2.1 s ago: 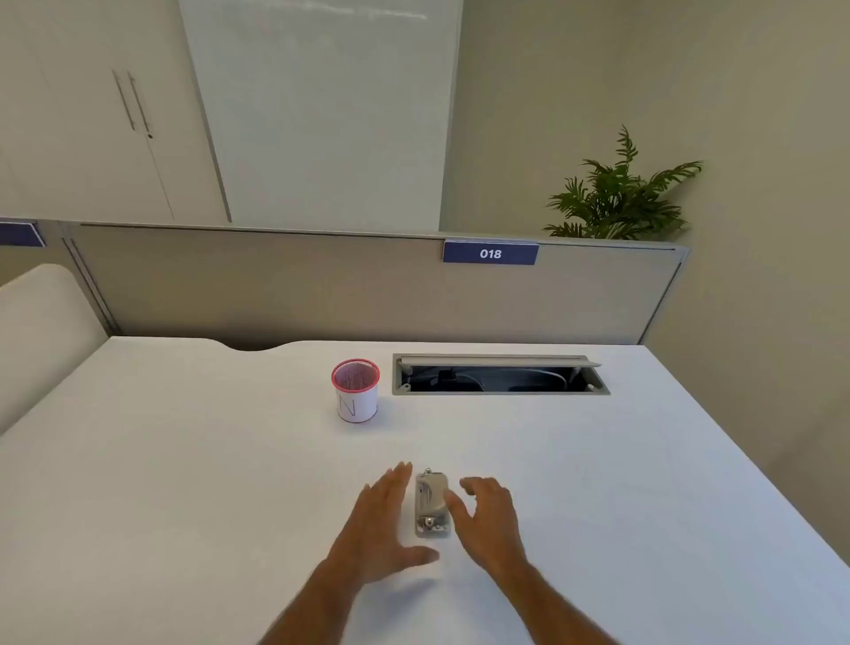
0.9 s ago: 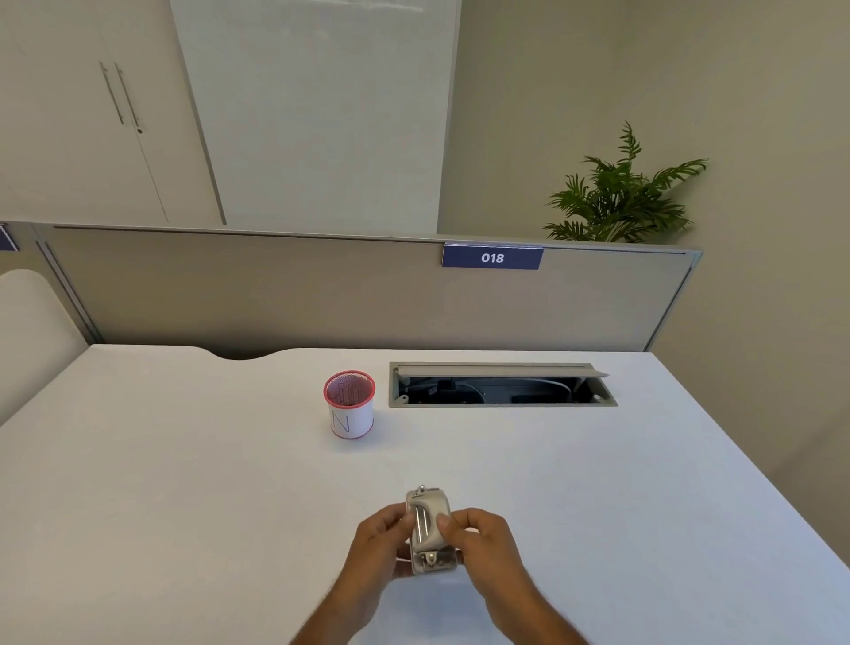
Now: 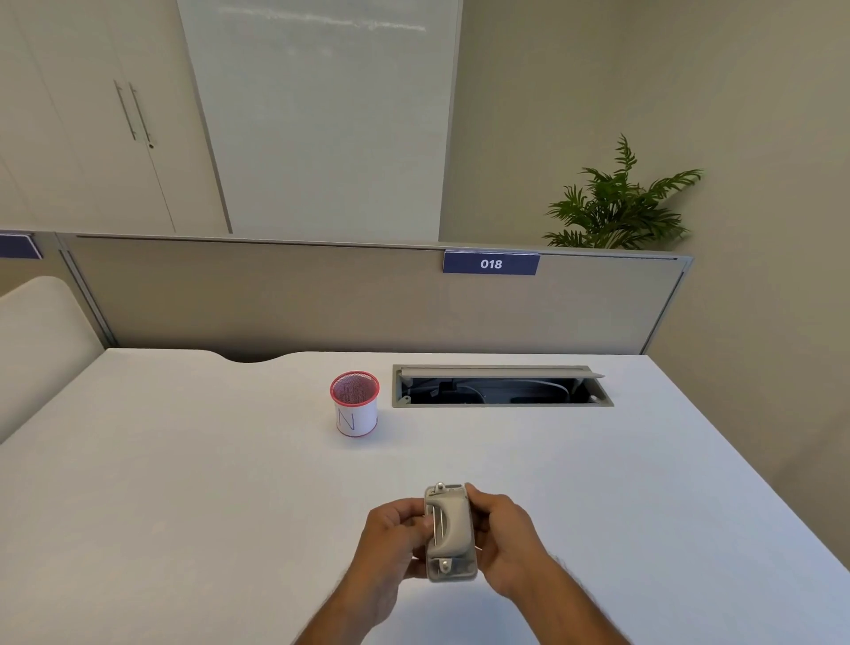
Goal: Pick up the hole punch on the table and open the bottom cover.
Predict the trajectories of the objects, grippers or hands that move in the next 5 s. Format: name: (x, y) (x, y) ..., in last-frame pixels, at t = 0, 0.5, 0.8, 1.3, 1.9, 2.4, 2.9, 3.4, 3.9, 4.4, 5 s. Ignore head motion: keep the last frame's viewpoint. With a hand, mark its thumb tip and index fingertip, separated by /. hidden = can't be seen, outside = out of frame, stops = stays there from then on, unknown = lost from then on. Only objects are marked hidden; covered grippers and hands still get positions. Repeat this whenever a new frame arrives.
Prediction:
grey metal hole punch: (450, 532) (423, 500) (425, 498) (441, 511) (442, 515) (443, 518) (460, 489) (460, 487) (462, 485) (456, 490) (466, 491)
left hand: (430, 528)/(447, 523) (404, 509)/(423, 494) (406, 505)/(425, 491) (422, 512)/(438, 500) (409, 475)/(431, 492) (410, 484)/(432, 496) (450, 532)/(452, 511) (447, 531)/(447, 501) (440, 527)/(441, 487) (481, 531)/(456, 438) (491, 537)/(462, 440)
right hand: (463, 491)/(448, 503) (449, 519)/(429, 514) (451, 518)/(429, 510) (443, 484)/(430, 490) (442, 501)/(436, 495) (440, 502)/(434, 496) (461, 471)/(458, 468) (461, 466)/(456, 467) (461, 468)/(458, 465) (457, 471)/(451, 468) (471, 457)/(433, 471)

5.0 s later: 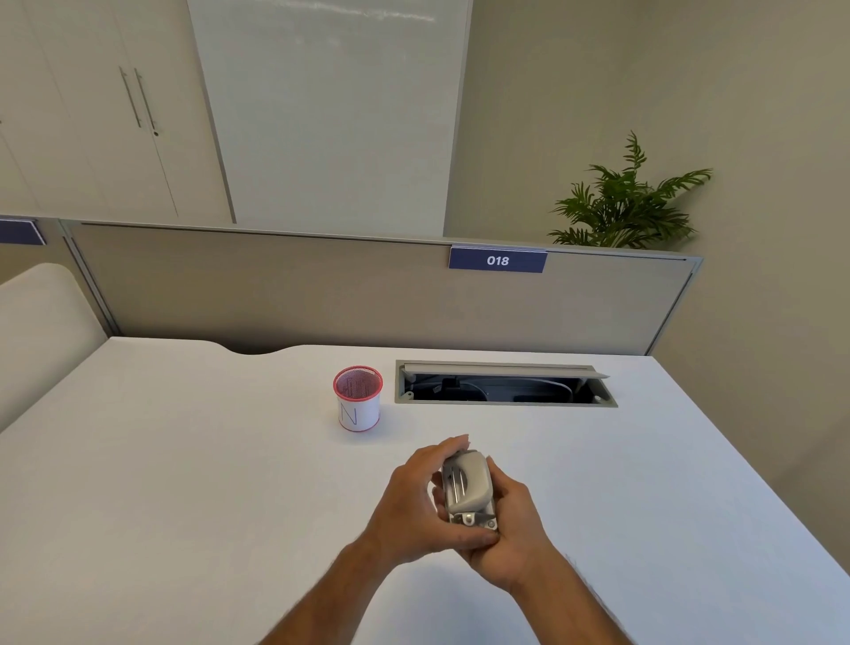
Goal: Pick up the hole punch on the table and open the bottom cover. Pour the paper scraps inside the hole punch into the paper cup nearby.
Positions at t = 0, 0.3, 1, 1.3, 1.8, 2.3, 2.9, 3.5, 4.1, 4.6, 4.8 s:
grey metal hole punch: (469, 489) (468, 490) (442, 475) (428, 517) (427, 551) (433, 542) stops
transparent plastic cover: hidden hidden (484, 505) (495, 508) (491, 507) (459, 458) (396, 367) (367, 361) (348, 373) (349, 374) (351, 361)
white paper scraps: hidden hidden (484, 506) (494, 510) (490, 509) (458, 460) (393, 370) (359, 380) hidden hidden hidden
left hand: (494, 538)/(467, 438) (494, 535)/(465, 438) (468, 511)/(441, 426) (449, 560)/(428, 471) (450, 593)/(428, 501) (415, 553)/(383, 470) (352, 482)/(313, 439) (352, 478)/(314, 442) stops
right hand: (475, 457)/(437, 469) (474, 458)/(435, 472) (493, 471)/(454, 479) (502, 478)/(465, 485) (502, 478)/(462, 485) (480, 434)/(445, 435) (408, 351)/(394, 352) (360, 358)/(369, 337) (336, 392)/(342, 356) (335, 391)/(346, 354) (336, 379)/(352, 344)

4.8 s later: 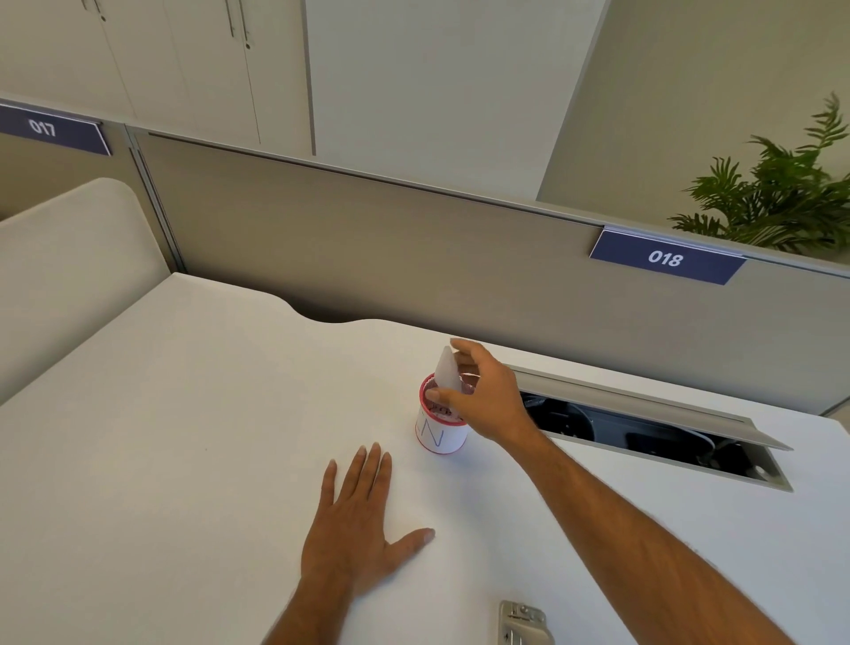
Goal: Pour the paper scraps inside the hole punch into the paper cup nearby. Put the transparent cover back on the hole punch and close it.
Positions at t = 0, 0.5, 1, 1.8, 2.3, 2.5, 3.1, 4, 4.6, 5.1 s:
grey metal hole punch: (525, 628) (525, 628) (525, 628) (518, 634) outside outside outside outside outside outside
transparent plastic cover: (448, 370) (538, 377) (604, 523) outside hidden hidden hidden hidden hidden hidden
left hand: (429, 526)/(384, 453) (432, 546)/(397, 461) outside/(511, 560) outside/(533, 597) outside outside outside outside/(592, 644) outside outside
right hand: (426, 393)/(451, 345) (572, 359)/(532, 351) (637, 507)/(573, 485) outside/(607, 635) outside outside outside outside outside outside

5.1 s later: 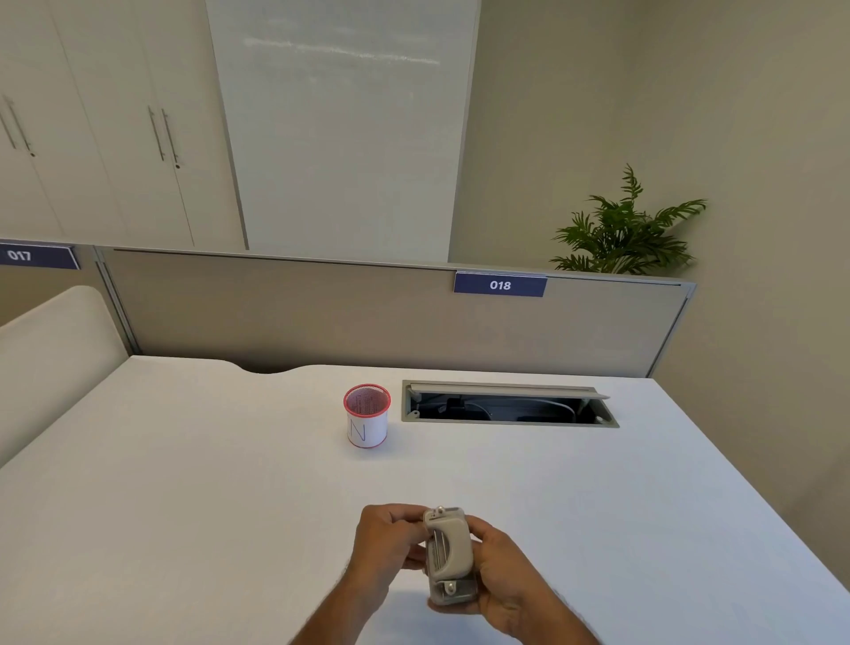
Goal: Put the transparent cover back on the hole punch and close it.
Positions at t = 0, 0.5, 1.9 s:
grey metal hole punch: (450, 555) (450, 558) (431, 548)
left hand: (429, 531)/(443, 519) (423, 541)/(436, 531) (411, 548)/(412, 517)
right hand: (446, 546)/(432, 526) (448, 560)/(438, 526) (441, 541)/(438, 550)

